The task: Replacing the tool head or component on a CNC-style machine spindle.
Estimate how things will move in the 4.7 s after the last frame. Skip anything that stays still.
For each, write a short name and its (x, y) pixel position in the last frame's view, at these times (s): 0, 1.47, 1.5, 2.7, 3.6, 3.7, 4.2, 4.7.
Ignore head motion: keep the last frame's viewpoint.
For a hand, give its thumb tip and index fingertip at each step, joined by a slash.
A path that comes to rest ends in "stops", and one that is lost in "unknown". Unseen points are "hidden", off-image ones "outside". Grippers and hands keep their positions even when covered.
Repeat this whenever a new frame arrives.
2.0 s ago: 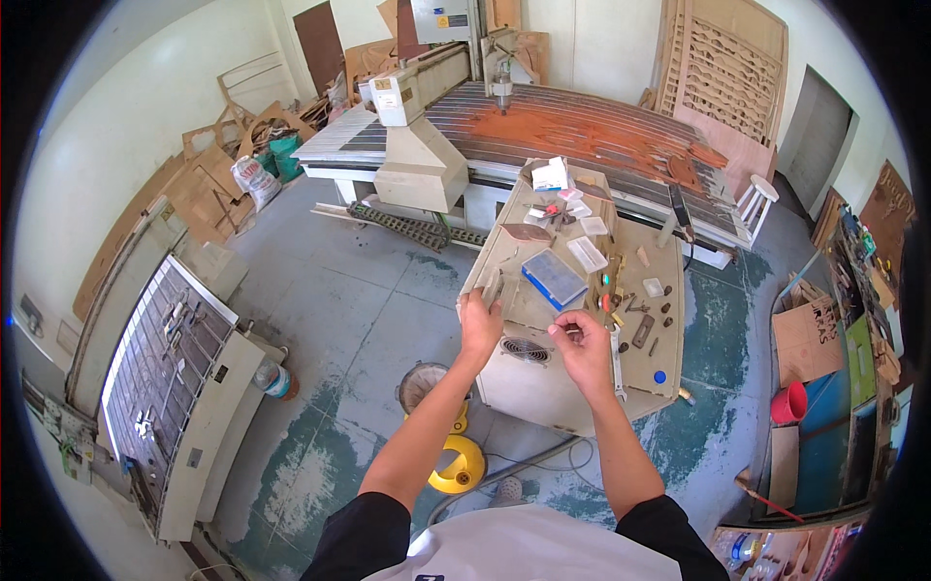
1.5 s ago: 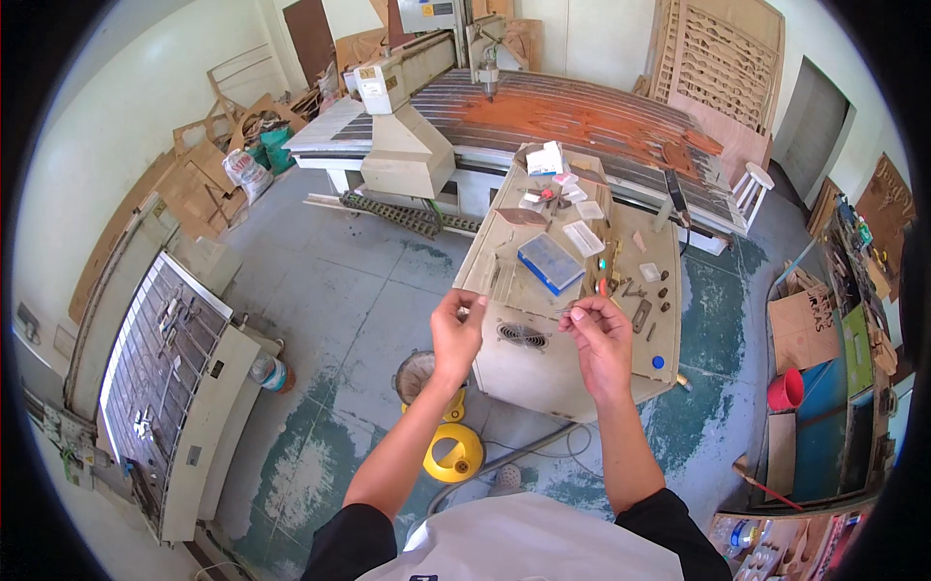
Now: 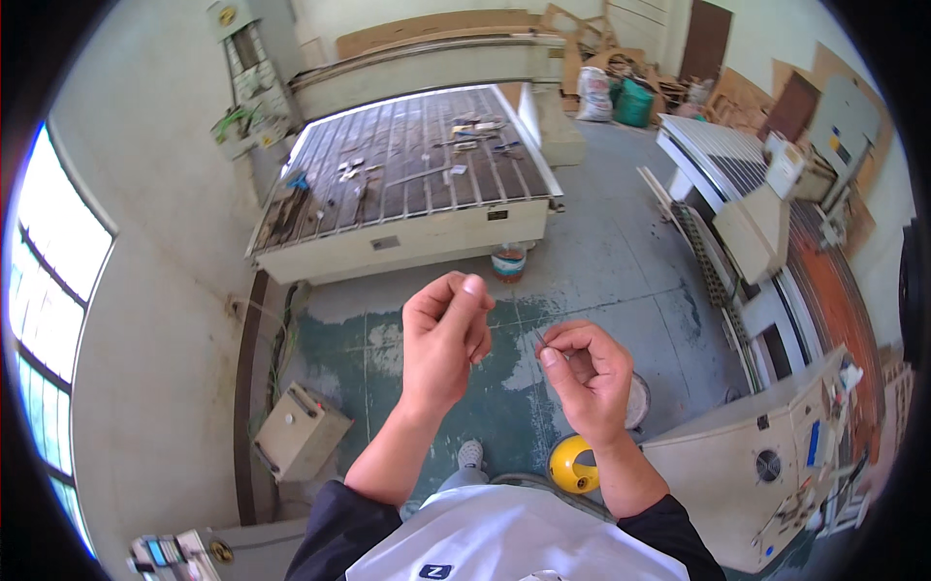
blue hand brush: (298, 184) (298, 184) (298, 184) (299, 188) (327, 190) stops
black collet nut: hidden (332, 207) (332, 207) (332, 207) (339, 198) (339, 189) (335, 177) hidden
thin metal router bit: (540, 344) hidden hidden hidden (356, 205) (352, 197) hidden hidden
left hand: (485, 295)/(488, 304) (361, 310)/(362, 310) (357, 300)/(358, 300) (317, 199)/(319, 205) (343, 207)/(344, 201) (343, 199)/(345, 191) (341, 185)/(343, 171) (337, 172)/(339, 168)
right hand: (548, 353)/(553, 350) (427, 262)/(428, 262) (425, 256)/(426, 255) (385, 221)/(387, 221) (359, 204)/(362, 204) (354, 196)/(360, 197) (345, 182)/(350, 183) (357, 171)/(359, 171)

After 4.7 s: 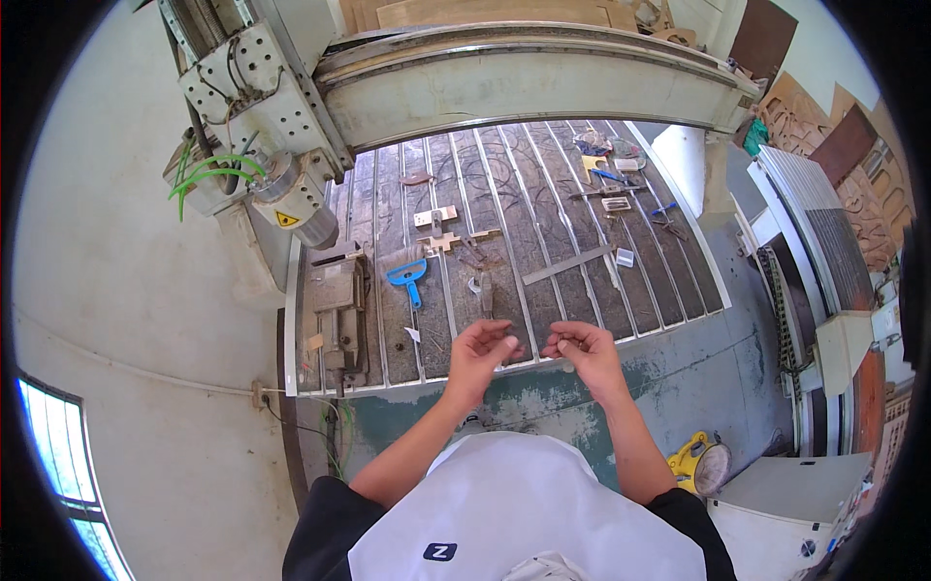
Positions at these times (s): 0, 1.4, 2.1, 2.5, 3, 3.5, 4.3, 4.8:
black collet nut: hidden (426, 348) (333, 264) hidden hidden hidden hidden hidden
left hand: (512, 342)/(509, 326) (430, 353)/(422, 346) (347, 255)/(336, 255) (344, 257)/(328, 250) (338, 269)/(328, 258) (342, 271)/(334, 259) (342, 268)/(324, 257) (342, 271)/(325, 259)
right hand: (556, 343)/(549, 332) (450, 350)/(451, 329) (358, 259)/(353, 250) (347, 261)/(344, 249) stops

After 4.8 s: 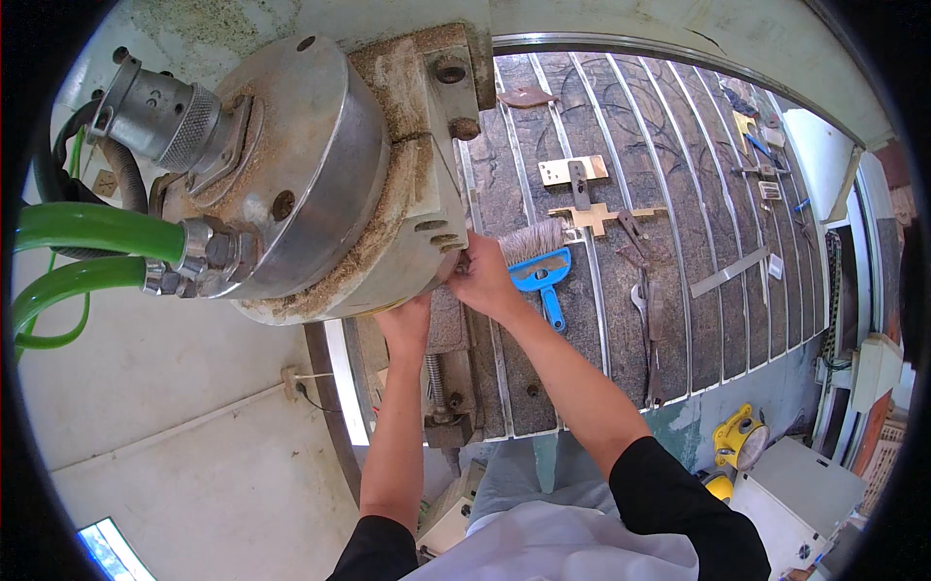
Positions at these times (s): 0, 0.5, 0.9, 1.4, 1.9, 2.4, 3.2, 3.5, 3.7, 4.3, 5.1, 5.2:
black collet nut: hidden hidden hidden (464, 299) (530, 353) (554, 372) (447, 276) hidden hidden hidden hidden hidden
left hand: (430, 275)/(393, 254) (432, 271)/(407, 249) (430, 265)/(403, 246) (460, 314)/(447, 292) (525, 365)/(513, 341) (541, 379)/(531, 362) (455, 286)/(437, 271) (437, 261)/(410, 254) (432, 259)/(398, 250) (419, 265)/(388, 238) (417, 269)/(380, 241) (418, 269)/(380, 239)
right hand: (436, 266)/(435, 238) (434, 266)/(436, 240) (435, 266)/(431, 235) (468, 318)/(469, 285) (547, 362)/(548, 331) (576, 381)/(584, 353) (459, 285)/(457, 266) (442, 262)/(437, 237) (437, 260)/(432, 236) (422, 269)/(423, 237) stops

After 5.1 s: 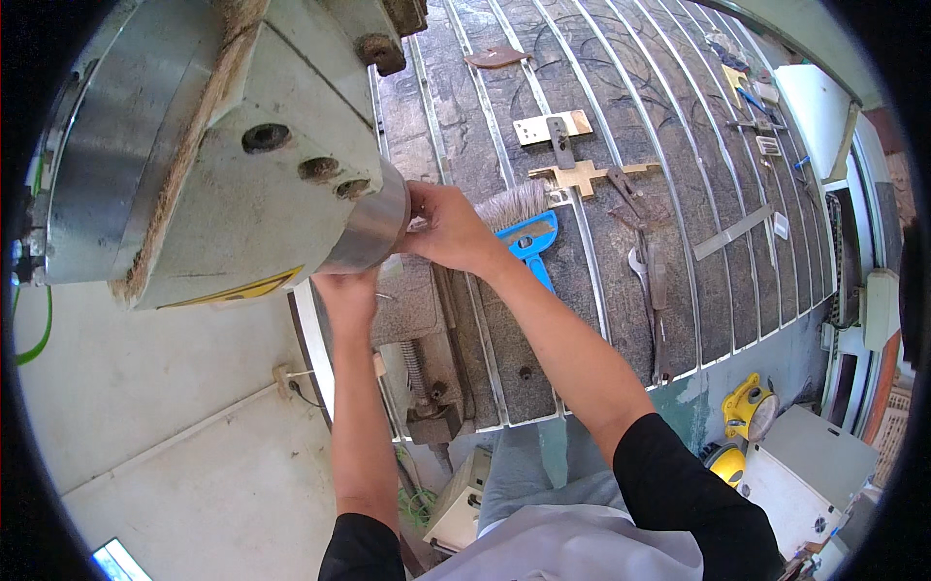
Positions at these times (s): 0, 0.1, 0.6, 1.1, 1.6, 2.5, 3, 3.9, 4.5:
large dark-handled wrench: (650, 308) (650, 308) (650, 308) (650, 308) (650, 308) (650, 308) (650, 308) (647, 288) (648, 308)
flat metal file: (656, 282) (656, 282) (656, 282) (656, 282) (656, 282) (656, 282) (682, 271) (712, 285) (712, 285)
left hand: (384, 246)/(342, 220) (385, 247)/(343, 218) (386, 241)/(359, 216) (383, 235)/(356, 215) (375, 230)/(355, 208) (376, 237)/(349, 206) (394, 236)/(360, 214) (384, 242)/(363, 223) (368, 255)/(344, 242)
right hand: (389, 247)/(386, 210) (389, 247)/(386, 209) (390, 246)/(385, 209) (392, 242)/(387, 214) (395, 250)/(386, 223) (476, 253)/(478, 208) (672, 288)/(684, 280) (642, 296)/(652, 287) (660, 318)/(667, 315)

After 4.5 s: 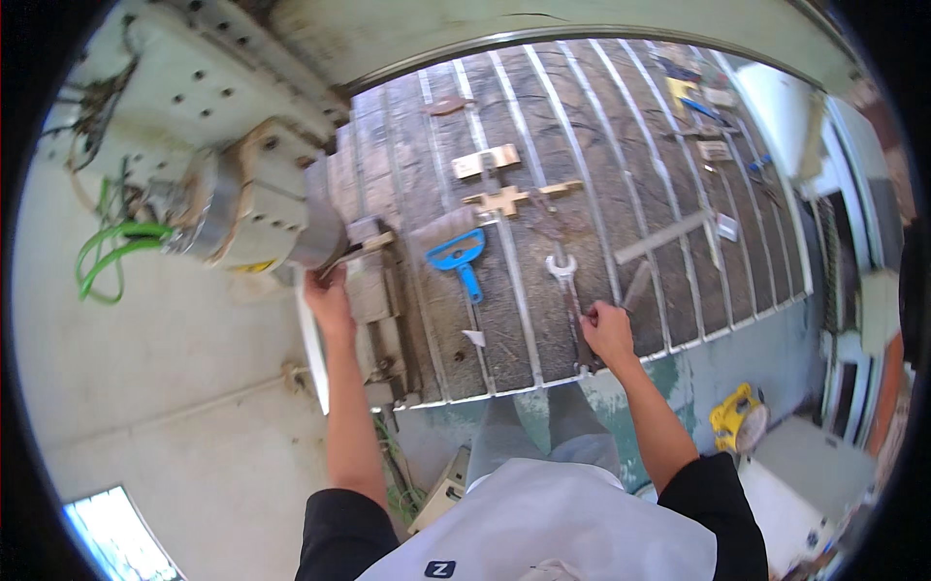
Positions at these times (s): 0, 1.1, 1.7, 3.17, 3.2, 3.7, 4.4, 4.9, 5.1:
shiny silver wrench: hidden hidden hidden (796, 546) (796, 546) (800, 542) (803, 539) (693, 531) (628, 516)
left hand: (340, 266)/(325, 256) (400, 360)/(390, 350) (546, 305)/(552, 285) (750, 481)/(749, 475) (749, 483)/(749, 477) (674, 521)/(672, 521) (643, 525)/(635, 521) (598, 527)/(589, 519) (554, 519)/(544, 511)
right hand: (586, 318)/(595, 316) (578, 332)/(586, 331) (621, 461)/(619, 463) (701, 556)/(698, 558) (712, 558)/(711, 560) (783, 550)/(789, 550) (791, 545)/(791, 540) (702, 535)/(700, 535) (643, 514)/(643, 514)

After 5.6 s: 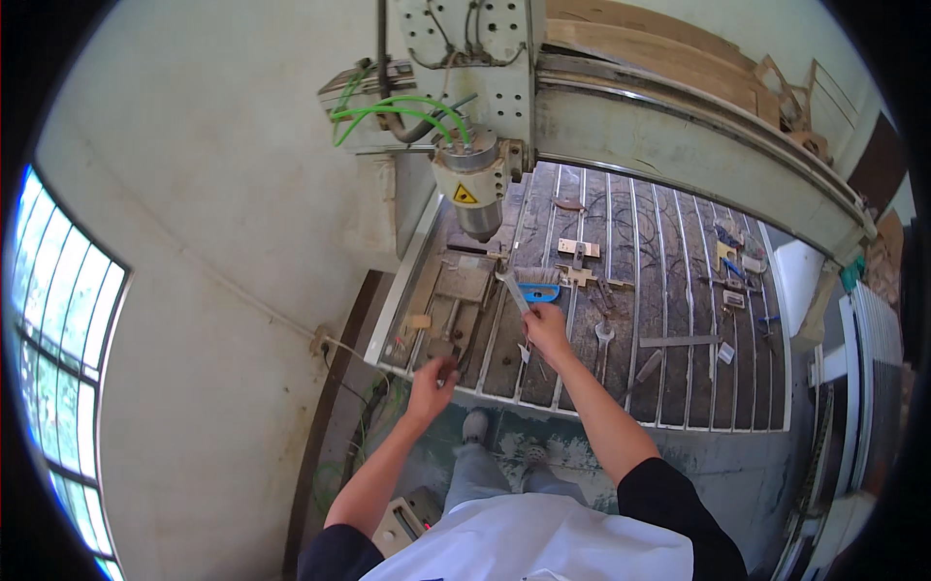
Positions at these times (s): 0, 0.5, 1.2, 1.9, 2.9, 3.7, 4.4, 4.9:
shiny silver wrench: (518, 296) (491, 265) (456, 258) (462, 257) (531, 227) (463, 251) (507, 255) (510, 254)
large dark-handled wrench: (602, 357) (602, 357) (602, 357) (594, 368) (468, 269) (502, 281) (466, 318) hidden
left hand: (456, 374)/(452, 359) (485, 264)/(483, 250) (449, 271)/(452, 283) (449, 268)/(449, 278) (529, 232)/(541, 233) (450, 260)/(444, 275) (506, 253)/(516, 262) (497, 249)/(514, 257)
right hand: (524, 313)/(522, 321) (497, 286)/(495, 292) (508, 308)/(512, 308) (583, 399)/(588, 397) (450, 293)/(443, 292) (509, 286)/(496, 294) (470, 299)/(469, 295) (452, 301)/(454, 296)

